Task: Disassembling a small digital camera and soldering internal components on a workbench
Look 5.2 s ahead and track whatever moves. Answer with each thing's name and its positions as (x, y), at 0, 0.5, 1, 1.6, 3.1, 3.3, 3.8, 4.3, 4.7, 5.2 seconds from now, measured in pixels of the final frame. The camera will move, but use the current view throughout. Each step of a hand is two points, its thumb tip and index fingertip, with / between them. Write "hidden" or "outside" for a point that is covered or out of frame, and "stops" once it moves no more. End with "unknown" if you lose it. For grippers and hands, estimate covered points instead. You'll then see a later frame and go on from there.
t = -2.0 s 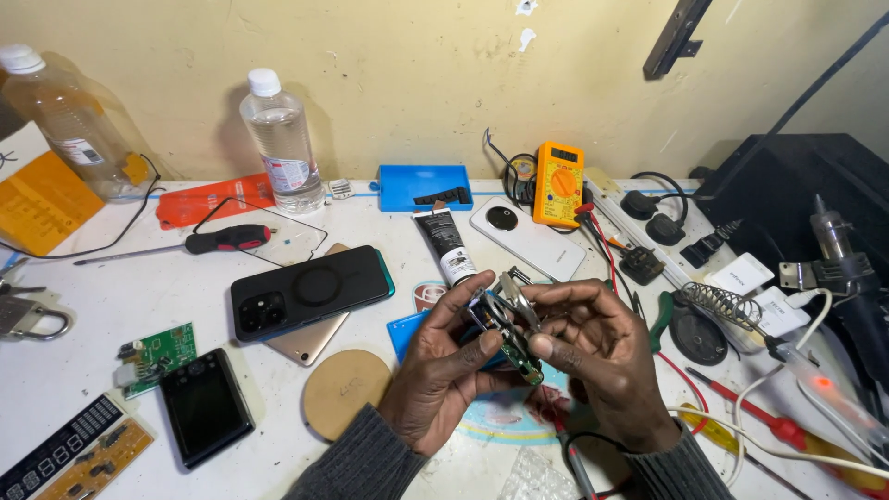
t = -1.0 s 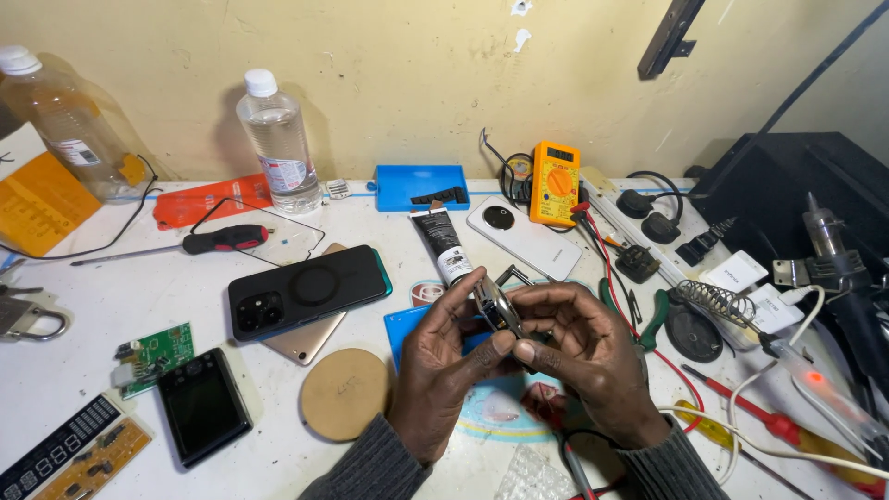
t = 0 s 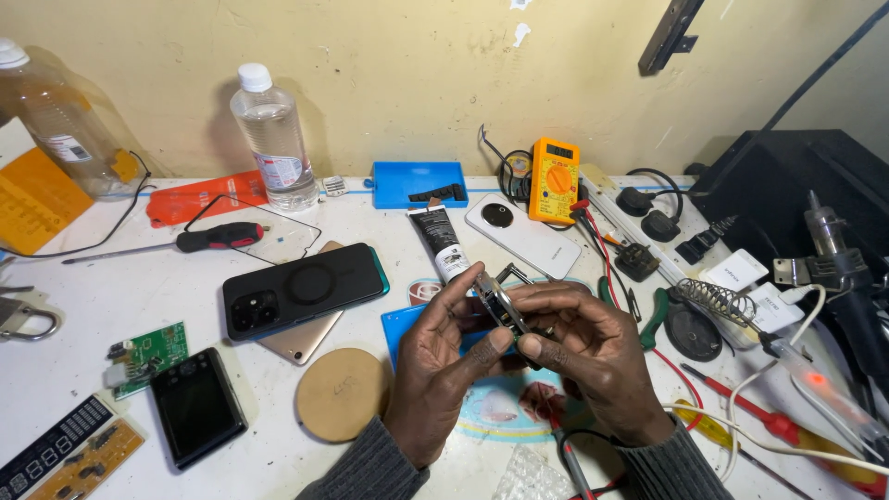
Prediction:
small opened digital camera with screen and circuit board: (503, 311) (500, 306) (503, 304) (513, 312) (530, 328) (521, 323) (496, 304) (498, 307) (503, 310) (506, 314)
left hand: (502, 331)/(479, 262) (510, 333)/(478, 263) (516, 336)/(481, 262) (526, 349)/(496, 268) (544, 365)/(517, 286) (529, 350)/(497, 270) (472, 298)/(461, 269) (461, 298)/(470, 280) (504, 319)/(473, 268) (504, 319)/(479, 263)
right hand: (523, 344)/(519, 307) (520, 344)/(510, 287) (525, 345)/(517, 291) (539, 350)/(523, 278) (554, 366)/(534, 299) (548, 353)/(548, 324) (517, 332)/(516, 291) (520, 331)/(534, 297) (534, 330)/(537, 305) (544, 332)/(536, 312)

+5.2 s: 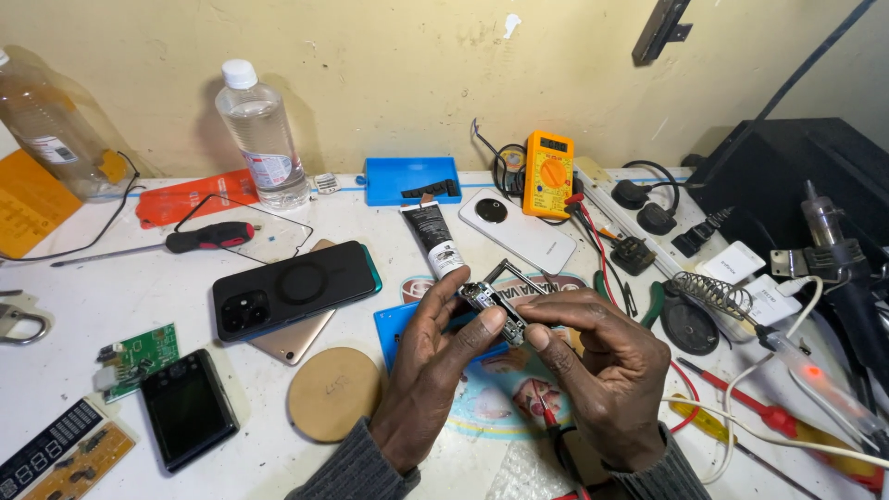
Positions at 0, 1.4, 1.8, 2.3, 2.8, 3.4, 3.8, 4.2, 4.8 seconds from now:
small opened digital camera with screen and circuit board: (495, 311) (493, 310) (490, 322) (495, 320) (507, 308) (516, 319) (498, 318) (491, 312) (497, 307)
left hand: (491, 317)/(468, 260) (490, 311)/(484, 280) (482, 310)/(483, 284) (494, 311)/(496, 294) (482, 312)/(483, 283) (498, 322)/(494, 282) (475, 308)/(476, 285) (467, 300)/(469, 281) (491, 323)/(477, 279)
right hand: (532, 329)/(524, 309) (516, 338)/(531, 320) (526, 321)/(535, 306) (543, 301)/(534, 311) (554, 292)/(545, 301) (550, 293)/(530, 289) (518, 321)/(512, 283) (503, 336)/(506, 283) (515, 328)/(512, 284)

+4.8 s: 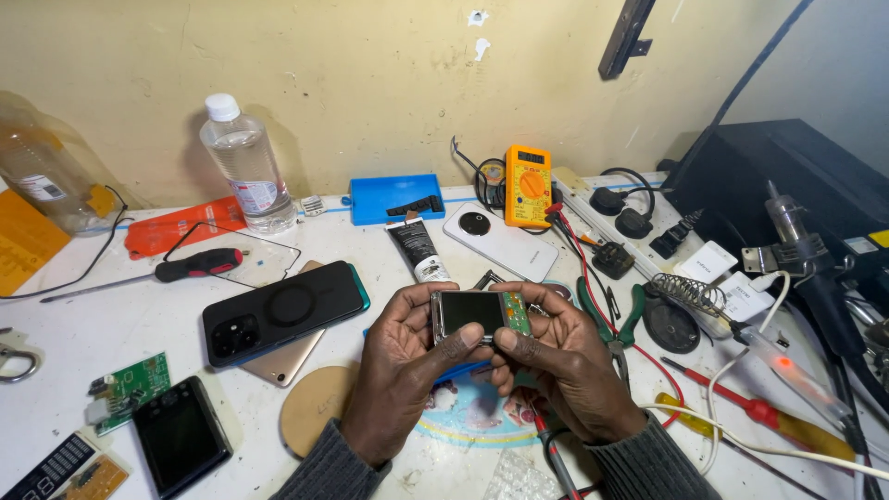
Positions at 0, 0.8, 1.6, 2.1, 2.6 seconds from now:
small opened digital camera with screen and circuit board: (479, 317) (484, 330) (494, 358) (500, 358) (494, 348)
left hand: (473, 331)/(459, 290) (495, 361)/(470, 300) (497, 384)/(489, 328) (499, 385)/(492, 326) (497, 378)/(486, 320)
right hand: (497, 336)/(493, 293) (496, 356)/(489, 296) (512, 393)/(503, 325) (540, 423)/(533, 344) (802, 331)/(808, 300)

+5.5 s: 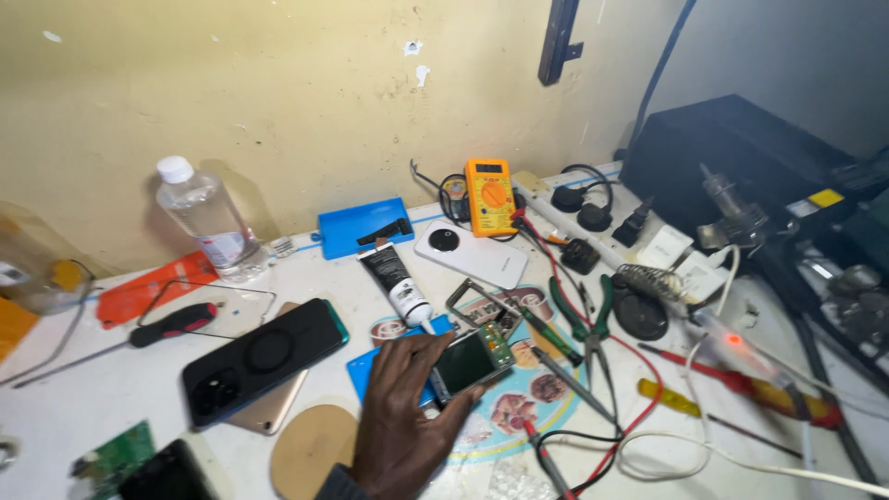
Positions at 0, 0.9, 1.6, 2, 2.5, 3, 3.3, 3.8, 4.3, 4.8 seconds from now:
small opened digital camera with screen and circuit board: (471, 362) (448, 345) (443, 350) (453, 362) (433, 354) (435, 352) (455, 341) (439, 352) (437, 346) (453, 361)
left hand: (478, 387)/(456, 330) (457, 376)/(422, 301) (450, 375)/(423, 325) (473, 382)/(442, 338) (453, 382)/(419, 334) (449, 379)/(419, 325) (418, 353)/(413, 307) (399, 343)/(410, 317) (414, 345)/(421, 328) (430, 354)/(440, 329)
right hand: (828, 454)/(827, 425) (476, 326)/(462, 310) (472, 341)/(461, 304) (480, 331)/(473, 323) (460, 350)/(449, 304) (463, 347)/(455, 307) (487, 330)/(475, 312) (466, 353)/(462, 340) (469, 347)/(464, 333) (472, 346)/(467, 330)

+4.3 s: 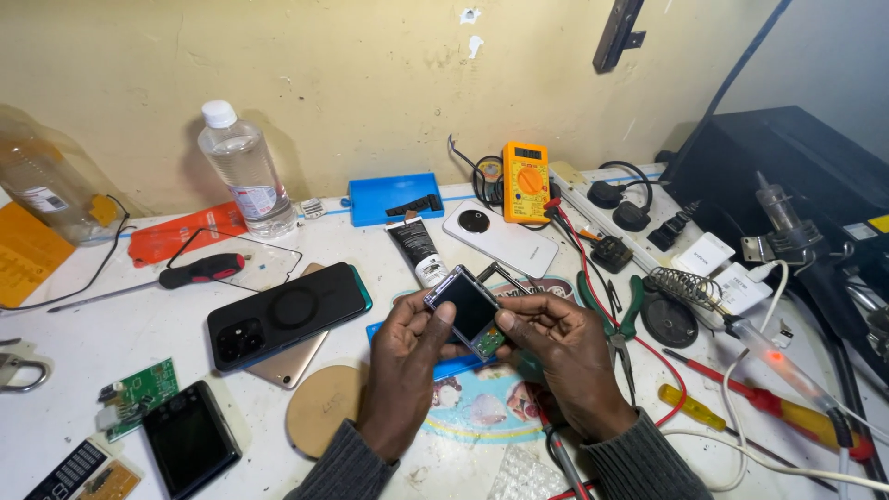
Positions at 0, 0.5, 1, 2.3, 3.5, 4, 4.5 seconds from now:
small opened digital camera with screen and circuit board: (468, 312) (482, 329) (492, 338) (508, 340) (495, 322) (489, 287) (532, 248)
left hand: (448, 306)/(452, 294) (464, 316)/(473, 296) (486, 332)/(487, 300) (489, 338)/(498, 316) (503, 361)/(476, 293) (481, 292)/(484, 268) (523, 255)/(497, 182)
right hand: (500, 318)/(496, 304) (503, 317)/(499, 302) (508, 307)/(497, 301) (526, 295)/(507, 300) (532, 293)/(515, 293) (551, 282)/(528, 273) (579, 274)/(553, 255)

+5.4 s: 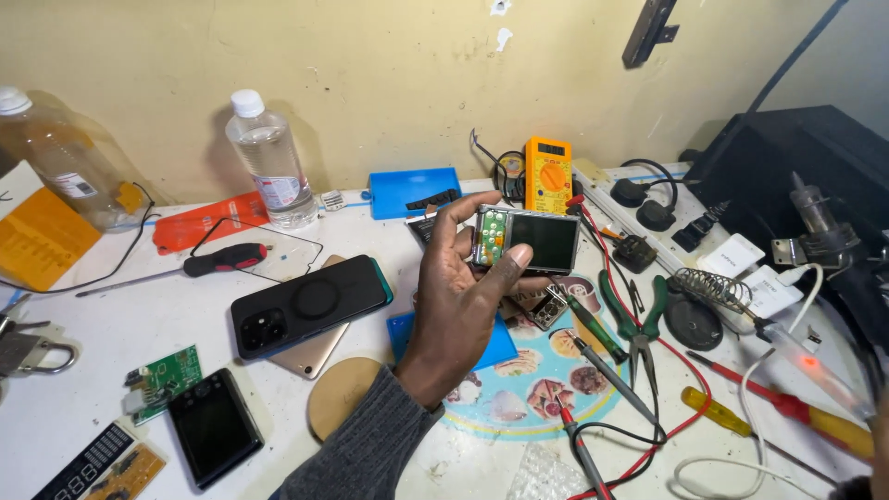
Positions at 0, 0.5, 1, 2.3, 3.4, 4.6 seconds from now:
small opened digital camera with screen and circuit board: (526, 240) (531, 239) (522, 233) (485, 292) (408, 290) (364, 290)
small green precision screwdriver: (589, 321) (589, 321) (589, 321) hidden (592, 285) (500, 340)
left hand: (520, 247)/(498, 193) (527, 248)/(501, 190) (519, 246)/(492, 189) (479, 288)/(480, 271) (432, 283)/(409, 239) (398, 275)/(396, 260)

